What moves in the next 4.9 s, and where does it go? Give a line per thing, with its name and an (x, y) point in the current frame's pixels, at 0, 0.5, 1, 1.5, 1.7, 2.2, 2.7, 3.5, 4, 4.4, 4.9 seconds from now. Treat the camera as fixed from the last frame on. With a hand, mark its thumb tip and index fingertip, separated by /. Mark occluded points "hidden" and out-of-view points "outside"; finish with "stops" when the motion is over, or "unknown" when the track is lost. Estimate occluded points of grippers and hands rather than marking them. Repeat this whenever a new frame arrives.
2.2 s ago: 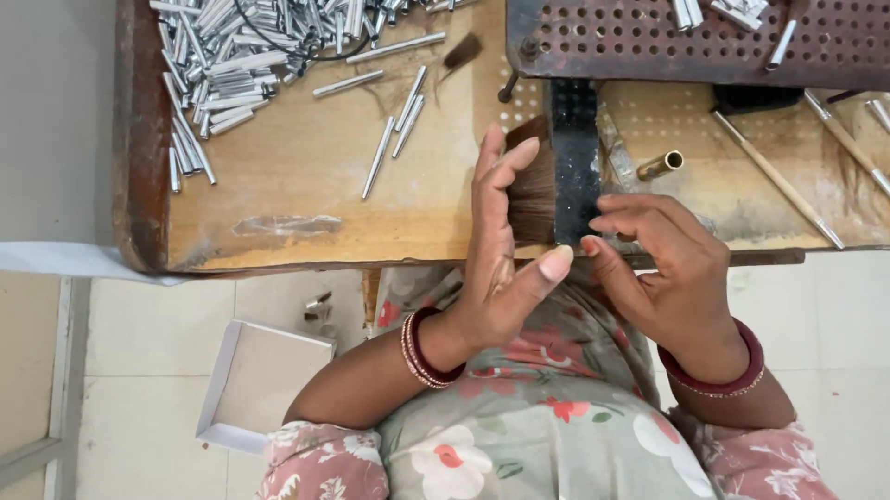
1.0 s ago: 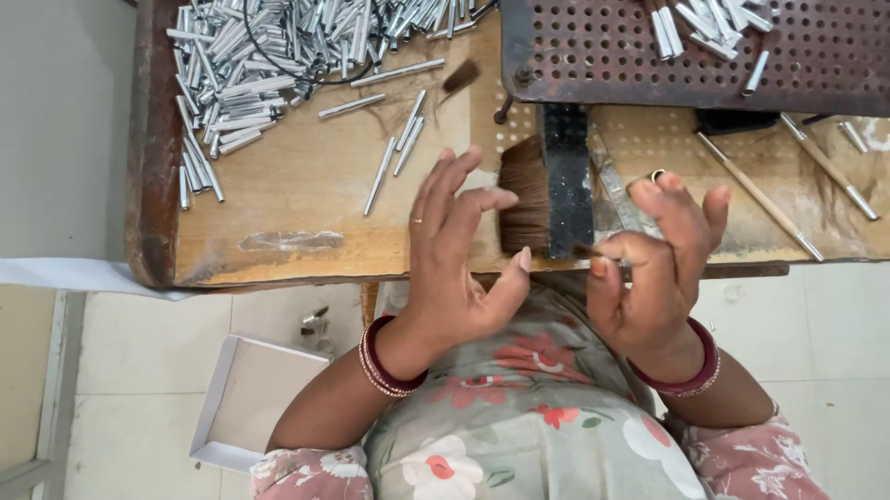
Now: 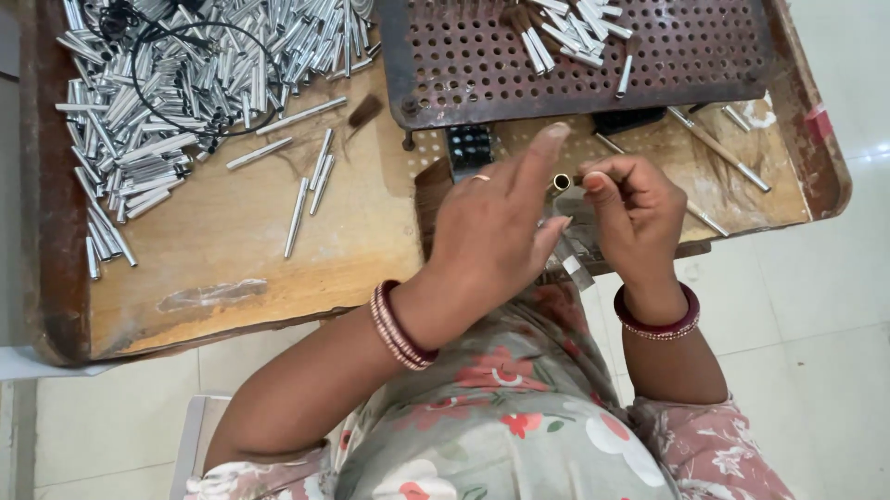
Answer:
short brass tube: (559, 185) (567, 188) (564, 184) (585, 191) (593, 196) (581, 187) (586, 186) (569, 197) stops
small tuft of brown bristles: (580, 181) (574, 180) hidden hidden hidden hidden hidden hidden (577, 265) (588, 266) (601, 268)
left hand: (563, 211)/(544, 126) (554, 196)/(575, 116) (496, 230)/(472, 173) (422, 227)/(412, 227) (420, 230)/(414, 240) (415, 233)/(400, 224) (414, 229)/(400, 218) (424, 230)/(408, 219) (550, 268)/(552, 262) (553, 282)/(551, 287) (392, 200)/(397, 186)
right hand: (594, 175)/(594, 174) (569, 186)/(573, 173) (551, 230)/(599, 139) (561, 201)/(578, 186) (564, 205)/(584, 189) (554, 203)/(574, 175) (555, 191)/(583, 181) (576, 166)/(587, 167) (615, 266)/(602, 257) (560, 301)/(565, 266) (614, 269)/(621, 254)

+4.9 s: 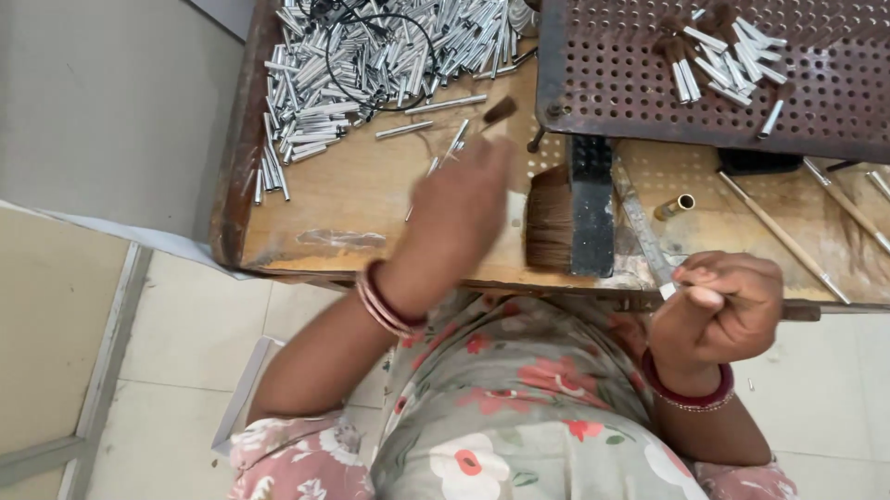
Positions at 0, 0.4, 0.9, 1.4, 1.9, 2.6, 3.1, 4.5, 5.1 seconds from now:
wooden rod with metal tips: (783, 236) (783, 236) (783, 236) (783, 236) (783, 236) (783, 236) (783, 236) (663, 312) (746, 242)
silver metal ferrule: (403, 129) (493, 208) (622, 322) (622, 299) (621, 305) (612, 298) (615, 305) (557, 240) (569, 254)
small tuft of brown bristles: (686, 283) (689, 272) (663, 297) (653, 306) (643, 315) (641, 307) hidden hidden (545, 239)
left hand: (499, 184)/(506, 172) (410, 129)/(414, 113) (621, 325)/(628, 318) (580, 296)/(604, 282) (588, 302)/(603, 290) (591, 298)/(592, 286) (605, 307)/(604, 294) (554, 248)/(557, 235) (572, 260)/(566, 258)
right hand: (702, 285)/(708, 276) (705, 277)/(711, 264) (683, 297)/(678, 291) (674, 309)/(660, 300) (640, 307)/(657, 305) (631, 340)/(658, 285) (635, 341)/(658, 283) (655, 310)/(676, 302) (726, 244)/(740, 236)

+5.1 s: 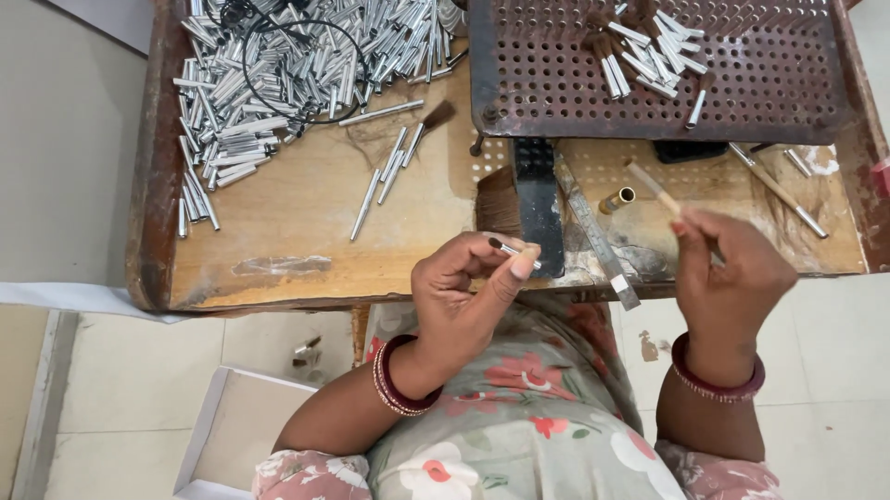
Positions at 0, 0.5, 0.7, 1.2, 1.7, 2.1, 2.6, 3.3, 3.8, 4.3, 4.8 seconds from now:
wooden rod with metal tips: (691, 222) (684, 204) stops
silver metal ferrule: (520, 257) (583, 305) (577, 310) (578, 312) (588, 310) (631, 312) (655, 279) hidden hidden hidden hidden
small tuft of brown bristles: (495, 243) (555, 288) (557, 290) (562, 294) (577, 291) (621, 291) (638, 258) hidden hidden hidden hidden
small tuft of brown bristles: hidden hidden hidden hidden hidden hidden hidden hidden hidden (521, 245) (558, 276)
left hand: (524, 263)/(519, 260) (570, 309)/(564, 287) (550, 294)/(553, 289) (555, 302)/(559, 286) (585, 321)/(595, 320) (562, 335)/(563, 321) (583, 343)/(561, 333) (522, 276)/(479, 185) (461, 264)/(449, 220) (482, 269)/(477, 254) (551, 280)/(543, 289)
right hand: (673, 226)/(686, 217) (579, 318)/(587, 294) (579, 323)/(585, 298) (570, 323)/(583, 305) (591, 340)/(611, 320) (641, 320)/(641, 310) (658, 282)/(666, 277) (538, 268)/(548, 246) (494, 255)/(503, 251) (524, 249)/(528, 246) (557, 287)/(569, 269)

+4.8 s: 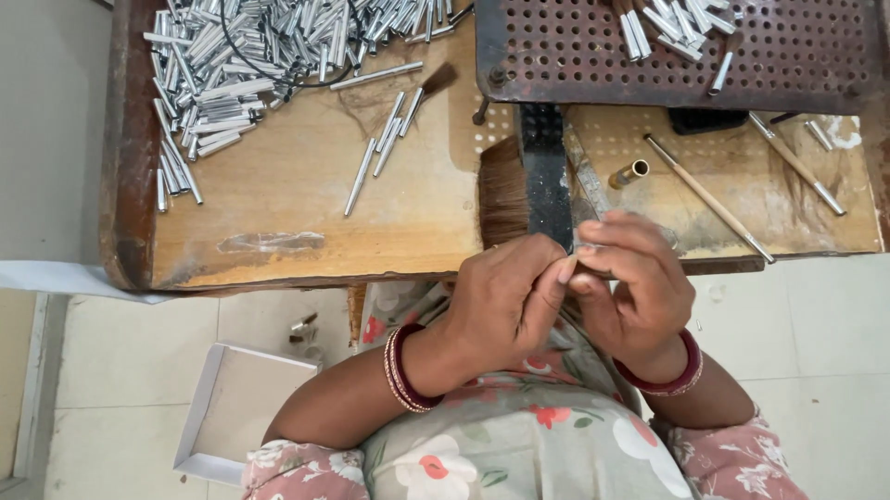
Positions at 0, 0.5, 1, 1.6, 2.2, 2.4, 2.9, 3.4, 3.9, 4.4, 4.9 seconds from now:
short brass tube: (629, 174) (629, 174) (629, 174) (629, 174) (662, 191) (660, 187) (661, 180) (649, 185) stops
small tuft of brown bristles: (576, 260) (664, 184) (652, 183) hidden hidden hidden hidden hidden (646, 250) (654, 254) (663, 257)
left hand: (570, 264)/(560, 273) (564, 198)/(539, 151) (626, 192)/(662, 116) (625, 215)/(642, 120) (498, 192)/(490, 192) (492, 191)/(482, 182) (490, 194)/(475, 180) (512, 218)/(495, 203) (621, 251)/(620, 229) (624, 263)/(614, 273) (411, 142)/(414, 130)
right hand: (574, 271)/(586, 252) (684, 186)/(675, 190) (665, 177)/(666, 182) (632, 217)/(703, 144) (626, 203)/(647, 187) (621, 197)/(648, 187) (621, 193)/(648, 183) (648, 183)/(656, 180) (698, 254)/(680, 244) (624, 288)/(631, 254) (680, 260)/(687, 246)

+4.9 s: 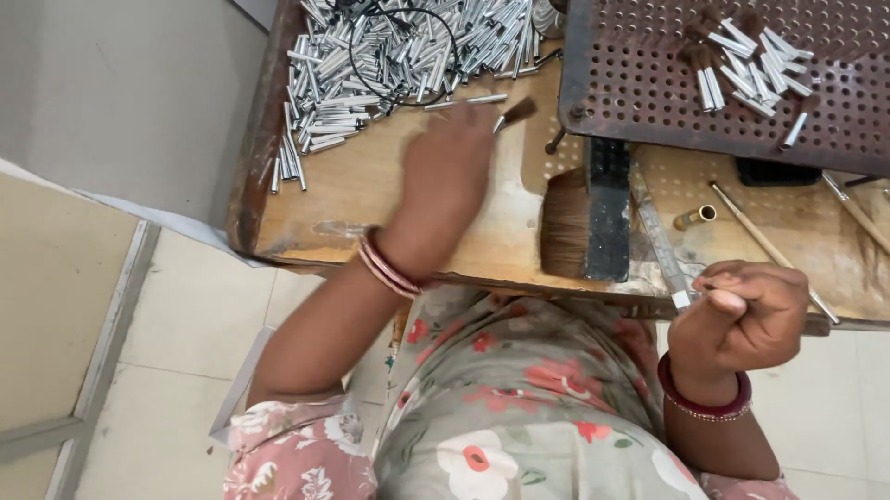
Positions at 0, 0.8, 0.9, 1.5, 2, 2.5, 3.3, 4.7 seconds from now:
wooden rod with metal tips: (773, 251) (773, 251) (773, 251) (773, 251) (773, 251) (773, 251) (773, 251) (662, 312)
silver metal ferrule: hidden hidden hidden (648, 321) (638, 299) (635, 311) (625, 309) (560, 245)
small tuft of brown bristles: (704, 287) (698, 279) (700, 278) (672, 299) (664, 310) (657, 321) (659, 317) hidden
left hand: (477, 157)/(481, 146) (375, 89)/(373, 93) (374, 94)/(374, 95) (633, 314)/(645, 304) (620, 298)/(622, 281) (613, 308)/(621, 294) (612, 312)/(611, 297) (558, 248)/(559, 242)
right hand: (721, 290)/(729, 281) (714, 281)/(723, 276) (711, 277)/(717, 275) (695, 302)/(689, 292) (697, 309)/(680, 303) (667, 310)/(678, 309) (652, 350)/(685, 288) (660, 309)/(672, 302)

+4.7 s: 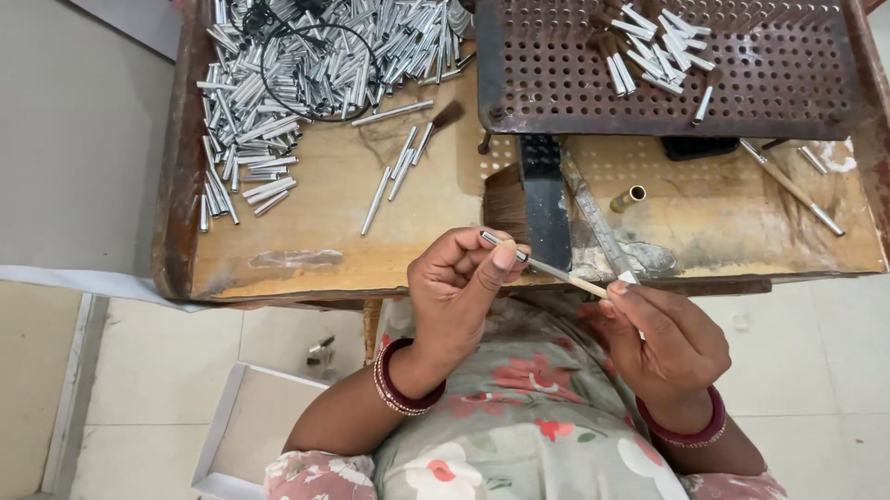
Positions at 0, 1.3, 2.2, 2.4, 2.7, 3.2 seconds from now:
wooden rod with metal tips: (613, 297) (718, 202) stops
silver metal ferrule: (503, 247) (575, 318) (584, 316) (643, 305) (647, 325) (670, 262)
small tuft of brown bristles: hidden (554, 303) (574, 301) (639, 287) (638, 305) (650, 242)
left hand: (501, 252)/(502, 245) (544, 297)/(548, 297) (586, 327)/(594, 319) (597, 337)/(598, 308) (593, 352)/(577, 332) (585, 334)/(571, 316)
right hand: (610, 295)/(618, 288) (574, 329)/(586, 312) (581, 348)/(607, 334) (621, 322)/(646, 314) (656, 329)/(654, 322) (679, 266)/(693, 263)

